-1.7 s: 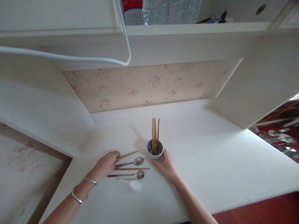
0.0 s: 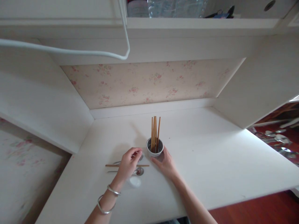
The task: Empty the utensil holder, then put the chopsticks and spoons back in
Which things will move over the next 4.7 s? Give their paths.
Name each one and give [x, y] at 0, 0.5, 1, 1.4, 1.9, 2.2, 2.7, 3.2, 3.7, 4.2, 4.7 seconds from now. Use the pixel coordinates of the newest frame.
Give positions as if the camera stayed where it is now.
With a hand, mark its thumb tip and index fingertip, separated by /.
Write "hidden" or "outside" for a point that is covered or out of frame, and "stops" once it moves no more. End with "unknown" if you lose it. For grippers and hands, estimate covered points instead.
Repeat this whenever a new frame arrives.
wooden chopstick: [127, 166] [128, 166] [128, 163] [133, 132] [149, 130] [150, 135] hidden hidden hidden hidden hidden
oval metal spoon: [131, 160] [131, 160] [131, 160] [131, 160] [131, 160] [131, 160] [131, 160] [133, 159] [130, 156] [147, 163] [166, 139]
left hand: [142, 152]/[143, 151] [122, 168]/[125, 166] [122, 163]/[124, 167] [132, 143]/[135, 140] [151, 136]/[150, 135] [151, 140]/[150, 138] [130, 156]/[131, 156] [125, 162]/[128, 158] [124, 160]/[126, 160] [141, 173]/[143, 172] [124, 168]/[126, 168]
right hand: [153, 158]/[158, 143] [152, 158]/[157, 146] [152, 158]/[156, 146] [153, 159]/[157, 146] [153, 159]/[157, 146] [153, 159]/[157, 145] [153, 159]/[157, 145] [152, 159]/[159, 142] [167, 166]/[175, 156] [141, 168]/[140, 172] [163, 138]/[161, 141]

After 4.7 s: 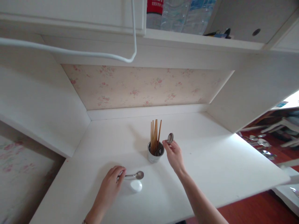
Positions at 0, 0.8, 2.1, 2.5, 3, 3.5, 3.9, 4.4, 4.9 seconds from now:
oval metal spoon: [167, 141] [162, 146] [155, 142] stops
round metal spoon: [130, 175] [131, 178] [149, 138] [141, 141] stops
white ceramic spoon: [133, 185] [133, 185] [133, 185] [133, 185] [133, 185] [145, 180] [167, 146] [145, 146] [146, 151]
round utensil holder cup: [155, 152] [155, 152] [155, 152] [154, 152] [150, 151] [147, 150] [147, 151] [146, 153] [145, 153]
left hand: [125, 172]/[127, 171] [125, 176]/[125, 179] [151, 142]/[151, 139] [157, 159]/[152, 140] [153, 158]/[151, 142] [150, 157]/[147, 142] [151, 158]/[146, 143] [151, 160]/[147, 146] [151, 159]/[147, 146]
right hand: [165, 141]/[162, 144] [161, 148]/[162, 141] [153, 158]/[158, 144] [153, 159]/[156, 145] [132, 189]/[129, 177] [146, 187]/[143, 187] [168, 157]/[163, 148] [149, 154]/[144, 147] [151, 160]/[148, 155]

